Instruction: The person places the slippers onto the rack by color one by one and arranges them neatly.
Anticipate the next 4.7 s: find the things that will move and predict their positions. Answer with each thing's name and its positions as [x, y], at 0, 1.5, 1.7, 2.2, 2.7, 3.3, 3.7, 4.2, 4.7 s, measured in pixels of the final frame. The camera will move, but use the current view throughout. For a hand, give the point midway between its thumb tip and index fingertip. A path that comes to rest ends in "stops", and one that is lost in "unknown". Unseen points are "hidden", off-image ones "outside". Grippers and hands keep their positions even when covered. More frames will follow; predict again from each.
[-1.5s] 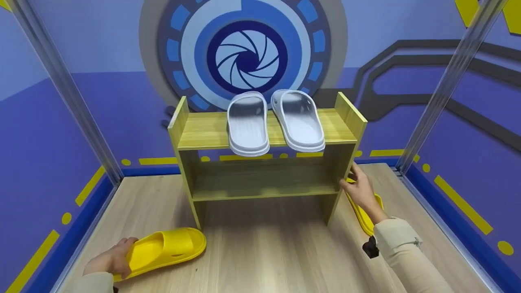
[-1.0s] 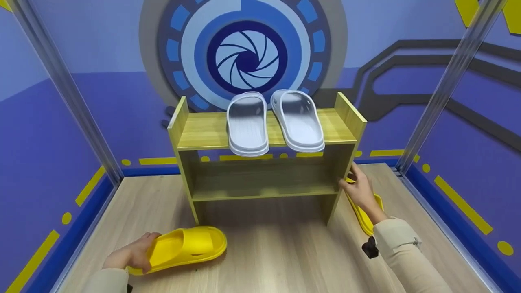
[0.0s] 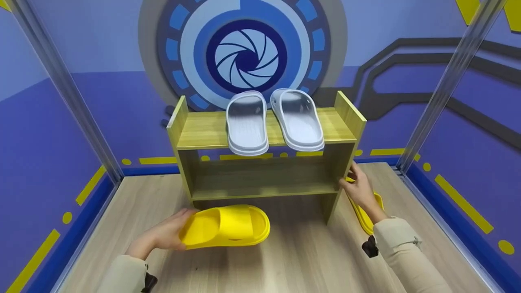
yellow slipper: [225, 227] [233, 190] [231, 187] [232, 187] [237, 186] [241, 181] stops
left hand: [199, 233] [214, 207] [216, 207] [220, 209] [233, 207] [242, 201] [211, 176] [183, 160] [191, 170]

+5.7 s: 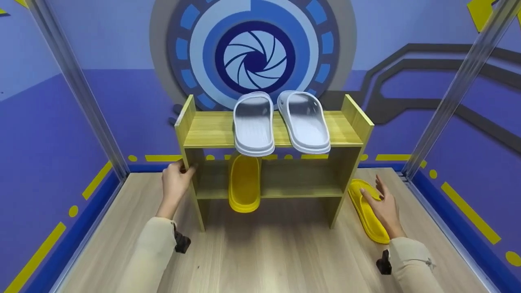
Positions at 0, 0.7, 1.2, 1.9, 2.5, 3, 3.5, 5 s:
yellow slipper: [369, 210] [368, 208] [368, 205] [369, 205] [367, 207] [368, 209] [372, 217] [371, 246]
right hand: [371, 185] [376, 214] [377, 222] [380, 224] [380, 222] [385, 225] [393, 229] [393, 246]

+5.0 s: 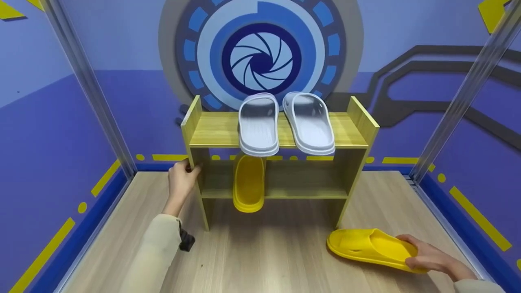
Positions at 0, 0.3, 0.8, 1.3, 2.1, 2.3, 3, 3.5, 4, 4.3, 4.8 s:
yellow slipper: [375, 249] [360, 248] [334, 239] [325, 220] [319, 197] [318, 194] [315, 187] [311, 183] [306, 181] [303, 179] [302, 178]
right hand: [399, 250] [383, 248] [361, 242] [354, 225] [348, 210] [346, 207] [339, 206] [330, 204] [320, 204] [314, 204] [312, 203]

